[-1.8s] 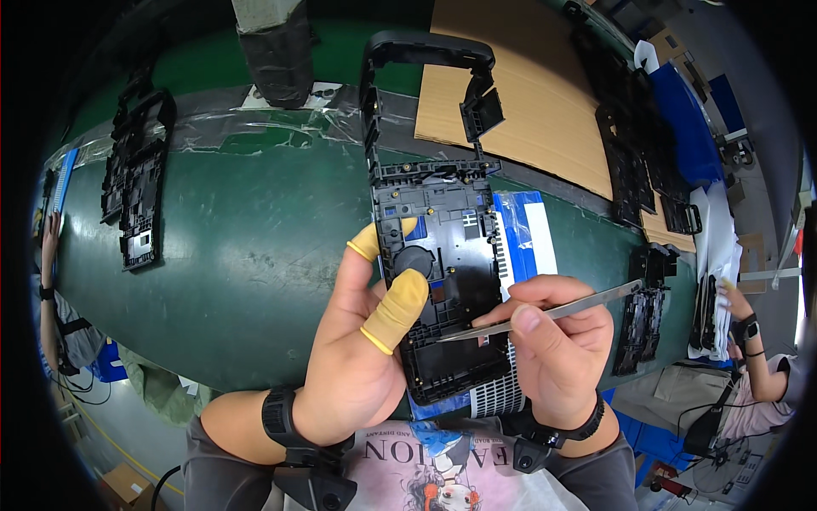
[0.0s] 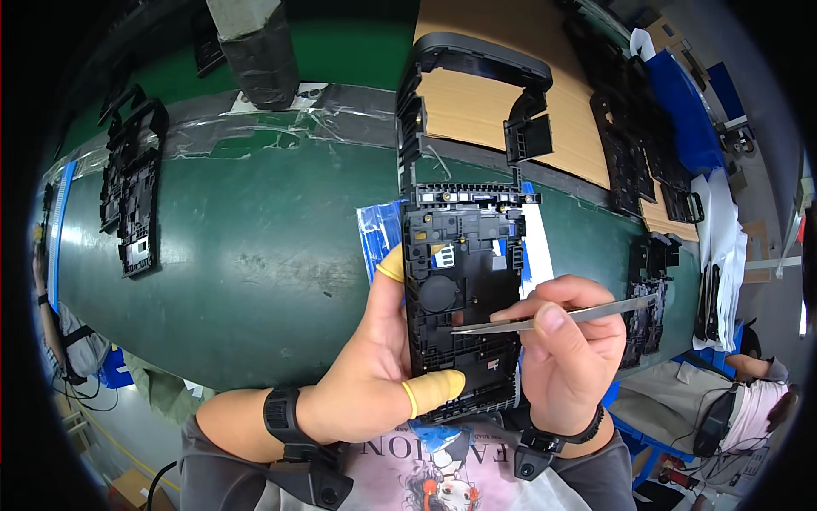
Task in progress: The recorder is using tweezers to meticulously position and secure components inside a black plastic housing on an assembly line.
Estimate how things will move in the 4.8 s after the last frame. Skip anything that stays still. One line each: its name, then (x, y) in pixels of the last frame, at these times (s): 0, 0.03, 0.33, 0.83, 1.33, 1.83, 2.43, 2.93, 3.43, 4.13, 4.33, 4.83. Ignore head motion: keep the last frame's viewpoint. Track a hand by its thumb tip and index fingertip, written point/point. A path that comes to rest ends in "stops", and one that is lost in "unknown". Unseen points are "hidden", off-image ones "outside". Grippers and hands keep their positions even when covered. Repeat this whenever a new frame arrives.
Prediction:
metal tweezers: (555, 318) (555, 317) (553, 316) (553, 316) (670, 326) (713, 372) (662, 327) (552, 253) (561, 257) (541, 312) (541, 310) (539, 304)
black plastic housing: (466, 243) (466, 242) (462, 241) (456, 237) (447, 130) outside hidden hidden hidden hidden hidden hidden
black plastic housing: (636, 300) (636, 300) (636, 300) (636, 300) (636, 300) (650, 314) (642, 248) (415, 209) (427, 207) (437, 237) (437, 236) (434, 223)
right hand: (552, 320)/(546, 288) (552, 319)/(546, 287) (552, 317)/(545, 285) (549, 315)/(541, 285) (679, 322)/(675, 296) (713, 386)/(718, 366) (670, 327)/(661, 313) (531, 249)/(529, 242) (539, 257)/(537, 245) (522, 316)/(521, 287) (524, 314)/(521, 285) (530, 297)/(527, 269)

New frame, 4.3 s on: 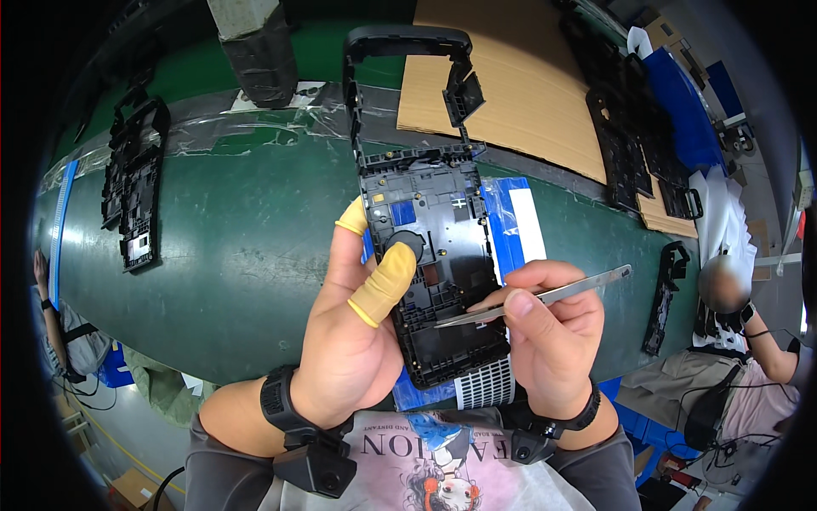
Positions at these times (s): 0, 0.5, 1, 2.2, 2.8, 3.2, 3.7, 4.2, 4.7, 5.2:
metal tweezers: (536, 299) (534, 294) (558, 239) (535, 288) (556, 280) (672, 362) (657, 440) (638, 383) (554, 246) (553, 245)
black plastic housing: (425, 215) (424, 206) (345, 177) (446, 240) (449, 232) hidden hidden hidden hidden hidden
black plastic housing: (664, 298) (664, 298) (664, 298) (664, 298) (664, 298) (664, 298) (656, 297) (578, 225) (378, 177) (395, 176)
left hand: (403, 242)/(403, 185) (433, 315)/(380, 186) (270, 191)/(298, 152) (403, 250)/(428, 211) (433, 308)/(411, 200) (445, 27)/(417, 14) (654, 277)/(647, 265) (560, 156)/(563, 147) (299, 176)/(338, 161) (333, 182)/(374, 161)
right hand: (519, 303)/(515, 274) (525, 286)/(522, 258) (538, 236)/(537, 220) (515, 294)/(513, 262) (564, 279)/(560, 252) (681, 365)/(681, 352) (661, 438)/(665, 431) (633, 378)/(634, 363) (526, 243)/(524, 229) (536, 246)/(532, 229)

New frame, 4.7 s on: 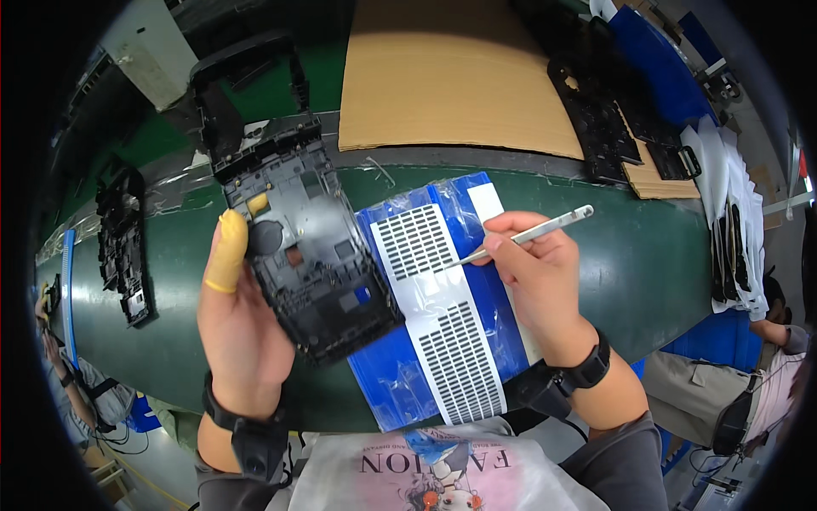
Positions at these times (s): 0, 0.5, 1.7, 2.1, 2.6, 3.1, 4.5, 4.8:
metal tweezers: (523, 238) (519, 238) (474, 300) (526, 231) (506, 229) (503, 284) (622, 228) (669, 310)
black plastic housing: (296, 211) (304, 209) (324, 236) (259, 201) (280, 204) (361, 243) (376, 237) (292, 64)
left hand: (231, 225)/(270, 200) (256, 225)/(302, 193) (329, 271)/(341, 213) (301, 287)/(242, 171) (241, 233)/(259, 171) (327, 249)/(359, 215) (379, 263)/(373, 192) (297, 33)/(278, 35)
right hand: (491, 240)/(488, 225) (499, 242)/(493, 225) (453, 304)/(445, 274) (506, 232)/(501, 209) (477, 235)/(471, 218) (488, 286)/(478, 252) (637, 225)/(624, 189) (677, 309)/(676, 289)

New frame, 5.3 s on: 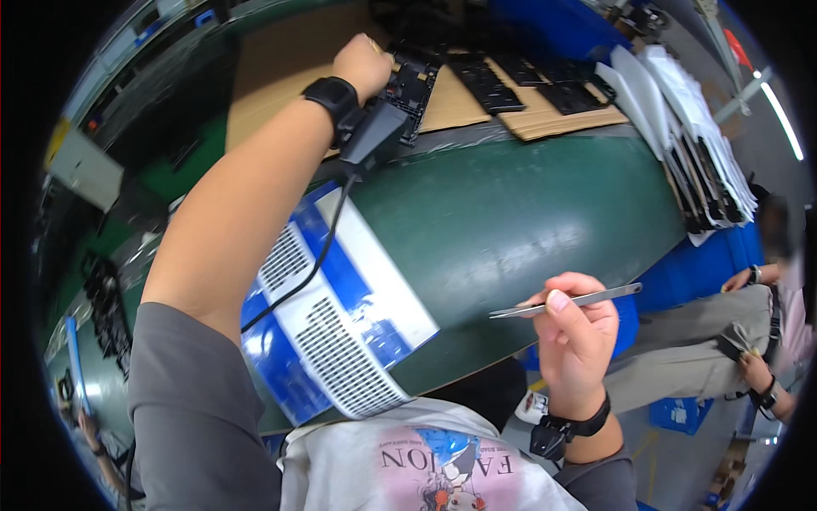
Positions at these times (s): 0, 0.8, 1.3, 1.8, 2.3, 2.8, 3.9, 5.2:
metal tweezers: (568, 303) (339, 225) (328, 235) (293, 298) (295, 298) (298, 296) (331, 227) (299, 280)
black plastic housing: (408, 83) (167, 260) (173, 254) (175, 277) (175, 279) (182, 275) (143, 268) hidden
left hand: (390, 60)/(374, 55) (154, 274)/(179, 252) (160, 273)/(184, 250) (188, 279)/(228, 253) (187, 284)/(223, 255) (199, 297)/(221, 256) (141, 281)/(158, 244) unknown
right hand: (558, 296)/(555, 277) (315, 241)/(313, 230) (317, 245)/(312, 232) (286, 308)/(276, 280) (288, 309)/(277, 282) (289, 311)/(278, 284) (314, 239)/(308, 227) (288, 284)/(285, 264)

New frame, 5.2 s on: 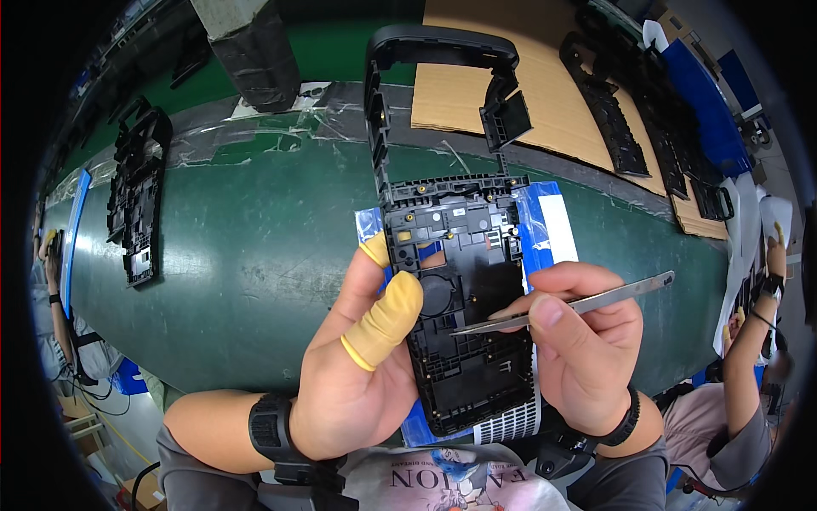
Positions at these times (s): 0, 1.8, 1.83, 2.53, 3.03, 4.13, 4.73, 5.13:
metal tweezers: (566, 309) (585, 312) (584, 312) (677, 234) (665, 245) (571, 257) (568, 331) (559, 326)
black plastic housing: hidden hidden hidden (452, 10) outside hidden hidden hidden
black plastic housing: (609, 112) (609, 112) (609, 112) (609, 112) (608, 101) (366, 178) (448, 238) (445, 238)
right hand: (544, 306)/(538, 274) (568, 305)/(563, 272) (567, 306)/(562, 273) (682, 221)/(669, 203) (653, 233)/(647, 215) (554, 263)/(548, 240) (541, 337)/(534, 297) (533, 331)/(526, 297)

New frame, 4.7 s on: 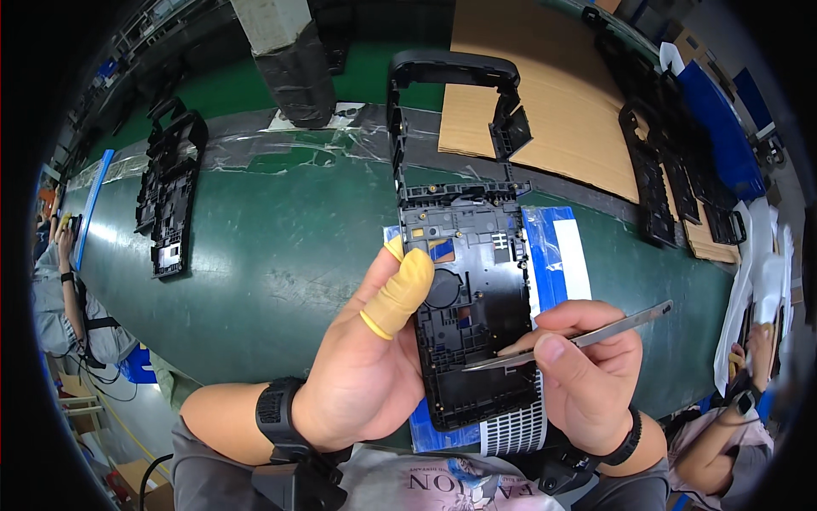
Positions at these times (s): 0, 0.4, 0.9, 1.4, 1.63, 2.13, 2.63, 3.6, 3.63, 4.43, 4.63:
metal tweezers: (572, 344) (564, 340) (594, 252) (573, 259) (575, 256) (583, 336) (579, 326) (734, 272) (739, 275) (630, 285) (593, 268)
black plastic housing: (466, 253) (464, 253) (393, 181) (379, 190) (392, 202) (488, 269) (473, 162) (450, 56) (437, 47) hidden hidden
black plastic housing: (651, 179) (651, 179) (651, 179) (651, 179) (651, 179) (651, 179) (651, 179) (651, 179) (651, 179) (612, 145) (447, 195)
left hand: (405, 242)/(466, 239) (407, 249)/(462, 237) (382, 277)/(354, 145) (309, 200)/(342, 165) (317, 197)/(367, 173) (430, 266)/(470, 242) unknown
right hand: (547, 348)/(541, 312) (540, 343)/(535, 312) (576, 249)/(569, 231) (547, 258)/(543, 242) (546, 256)/(542, 239) (559, 340)/(556, 303) (561, 324)/(558, 293) (744, 272)/(736, 244) (750, 275)/(742, 246) (603, 279)/(600, 260) (568, 268)/(566, 253)

